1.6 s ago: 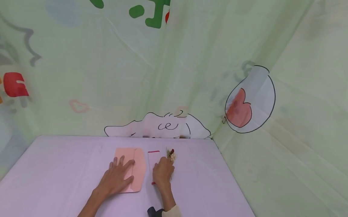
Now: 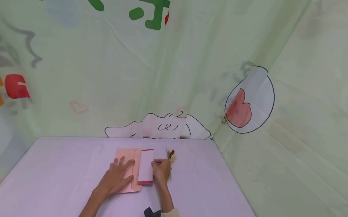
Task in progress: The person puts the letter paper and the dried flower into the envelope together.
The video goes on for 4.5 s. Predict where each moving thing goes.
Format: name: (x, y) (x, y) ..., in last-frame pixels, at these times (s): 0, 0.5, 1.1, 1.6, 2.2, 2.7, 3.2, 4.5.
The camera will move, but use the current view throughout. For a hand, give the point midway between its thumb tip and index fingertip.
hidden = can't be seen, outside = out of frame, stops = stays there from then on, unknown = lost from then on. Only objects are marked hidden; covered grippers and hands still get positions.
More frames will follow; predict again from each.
white letter paper with red edges: (146, 166) (140, 168) (138, 168) (136, 168) (134, 168) (133, 168) hidden hidden
right hand: (162, 161) (156, 162) (152, 161) (150, 161) (146, 161) (144, 162) (142, 161) (170, 154)

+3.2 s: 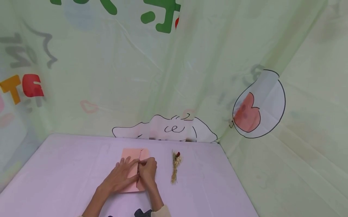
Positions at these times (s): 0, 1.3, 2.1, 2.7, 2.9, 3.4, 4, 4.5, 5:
small dried flower bouquet: (176, 166) (176, 166) (176, 166) (176, 166) (175, 166) (170, 164) (158, 162) (148, 165) (144, 166)
right hand: (148, 162) (176, 156) (186, 161) (186, 162) (186, 161) (182, 158) (172, 156) (163, 158) (158, 159)

